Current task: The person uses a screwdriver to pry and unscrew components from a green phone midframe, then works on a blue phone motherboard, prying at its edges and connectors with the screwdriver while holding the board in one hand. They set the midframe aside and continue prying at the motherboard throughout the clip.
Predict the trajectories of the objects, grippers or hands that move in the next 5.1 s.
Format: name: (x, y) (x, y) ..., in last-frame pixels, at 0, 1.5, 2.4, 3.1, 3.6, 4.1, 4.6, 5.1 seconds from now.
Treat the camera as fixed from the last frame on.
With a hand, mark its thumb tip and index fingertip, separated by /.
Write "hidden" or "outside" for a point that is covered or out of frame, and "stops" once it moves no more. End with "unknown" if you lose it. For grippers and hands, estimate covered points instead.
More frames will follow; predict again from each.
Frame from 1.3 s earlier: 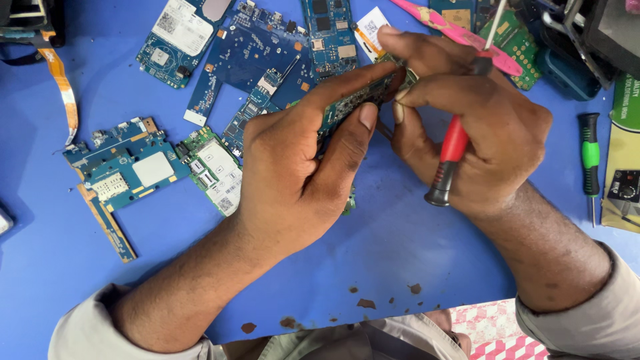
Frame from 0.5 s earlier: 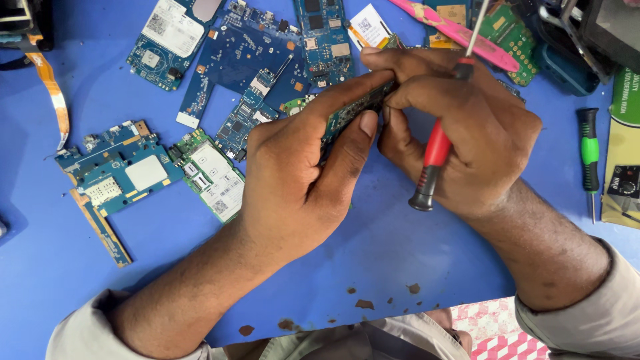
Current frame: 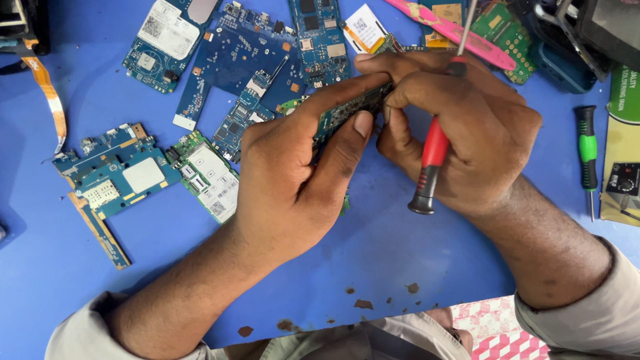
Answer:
blue-green phone motherboard: (348, 115) (342, 114) (362, 127) (330, 125) (333, 122) (356, 134) (362, 144) (364, 143)
red and black screwdriver: (436, 140) (435, 143) (422, 138) (448, 127) (447, 136) (455, 163) stops
left hand: (369, 118)/(372, 80) (356, 123)/(362, 87) (367, 127)/(366, 91) (340, 103)/(346, 70) (345, 108)/(356, 70) (369, 136)/(367, 97) (378, 146)/(383, 95) (379, 143)/(384, 97)
right hand: (372, 96)/(402, 87) (370, 99)/(396, 90) (369, 109)/(385, 98) (391, 90)/(405, 80) (390, 95)/(402, 78) (371, 138)/(415, 100) (376, 123)/(420, 103) (398, 109)/(425, 106)

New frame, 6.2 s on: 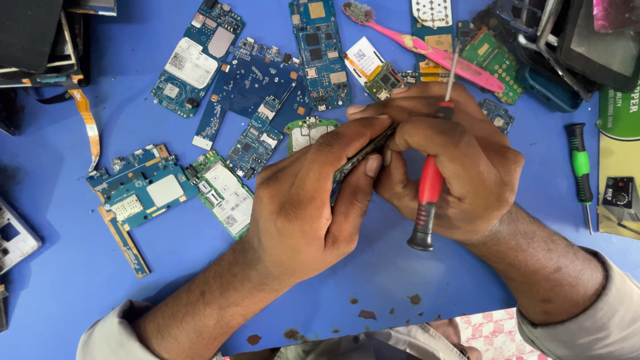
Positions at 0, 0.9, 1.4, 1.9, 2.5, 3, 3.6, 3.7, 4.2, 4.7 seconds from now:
blue-green phone motherboard: (360, 158) (340, 170) (340, 172) (320, 142) stops
red and black screwdriver: (431, 178) (464, 152) (483, 190) (441, 183) (449, 195) (449, 197) (448, 197) (448, 198) stops
left hand: (374, 157)/(375, 123) (347, 148)/(351, 136) (348, 156)/(353, 139) (331, 121)/(331, 103) stops
right hand: (374, 141)/(398, 132) (470, 188)/(438, 89) (472, 174)/(421, 122) (395, 132)/(425, 120) (387, 164)/(417, 137) (386, 158)/(413, 137) (385, 159)/(415, 136) (386, 159)/(414, 137) (384, 155)/(410, 139) (387, 160)/(409, 146)

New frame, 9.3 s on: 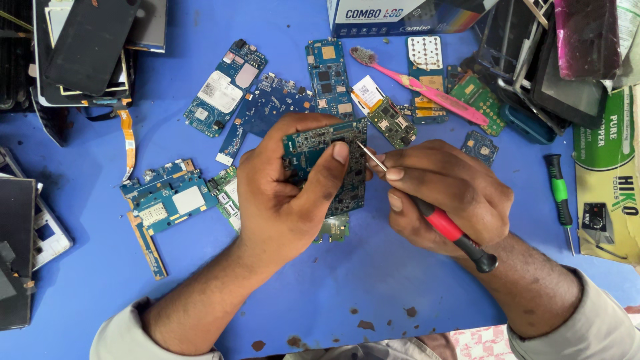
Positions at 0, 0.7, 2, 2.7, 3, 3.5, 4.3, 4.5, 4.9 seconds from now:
red and black screwdriver: (440, 221) (445, 236) (445, 239) (446, 238) (447, 239) (446, 222) (474, 187) (475, 174) (474, 170)
left hand: (343, 148)/(340, 130) (365, 167)/(362, 159) (367, 167)/(363, 157) (368, 169)/(361, 160) (368, 167)/(363, 160) (362, 154)/(360, 143) (361, 163)/(359, 142) (363, 169)/(361, 154) (368, 172)/(366, 153)
right hand: (386, 180)/(401, 168) (389, 194)/(403, 181) (392, 205)/(404, 181) (394, 202)/(405, 182) (393, 202)/(403, 179) (390, 190)/(397, 165) (415, 181)/(397, 157) (423, 181)/(397, 158) (436, 182)/(402, 161)

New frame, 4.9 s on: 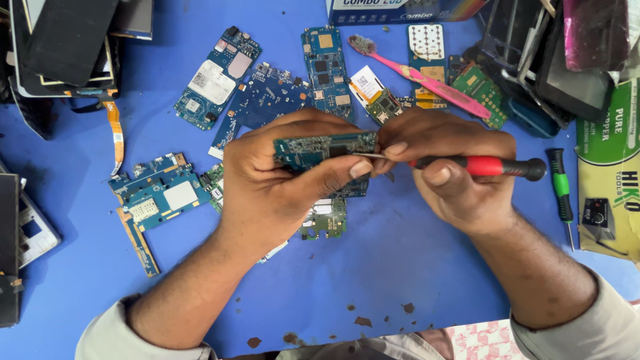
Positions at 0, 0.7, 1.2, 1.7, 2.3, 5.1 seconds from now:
blue-green phone motherboard: (329, 158) (328, 157) (329, 156) (331, 155) (331, 153) (313, 160)
red and black screwdriver: (477, 166) (493, 175) (487, 182) (482, 192) (470, 191) (417, 114)
left hand: (366, 167)/(364, 148) (367, 167)/(361, 147) (368, 156)/(363, 138) (368, 156)/(365, 127) (364, 149)/(361, 128) (348, 157)/(347, 134)
right hand: (437, 178)/(401, 156) (455, 181)/(416, 154) (440, 179)/(416, 152) (429, 182)/(413, 156) (409, 166)/(405, 150) (392, 113)/(363, 129)

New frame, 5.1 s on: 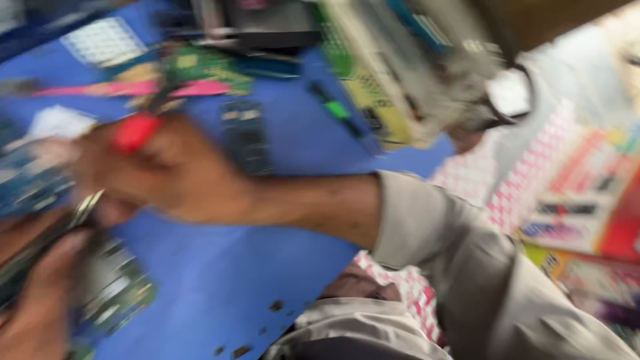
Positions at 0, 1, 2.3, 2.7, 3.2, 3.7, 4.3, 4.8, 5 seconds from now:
blue-green phone motherboard: (30, 262) (68, 238) (54, 244) (62, 248) (71, 252) (80, 252) (83, 254) (96, 256) (109, 256)
red and black screwdriver: (137, 132) (193, 95) (221, 120) (214, 109) (192, 98) (170, 96) (146, 100) (141, 99) (136, 103)
left hand: (94, 222)/(62, 204) (121, 225)/(69, 193) (96, 227)/(48, 215) (110, 233)/(59, 216) (119, 240)/(69, 214) (120, 242)/(81, 221) (127, 245)/(85, 227) (142, 248)/(99, 228) (152, 251)/(112, 230)
right hand: (90, 153)/(86, 182) (146, 99)/(174, 150) (169, 125)/(186, 159) (175, 120)/(198, 162) (165, 111)/(204, 167) (143, 108)/(207, 172) (121, 101)/(193, 176) (121, 102)/(203, 177) (117, 111)/(210, 182)

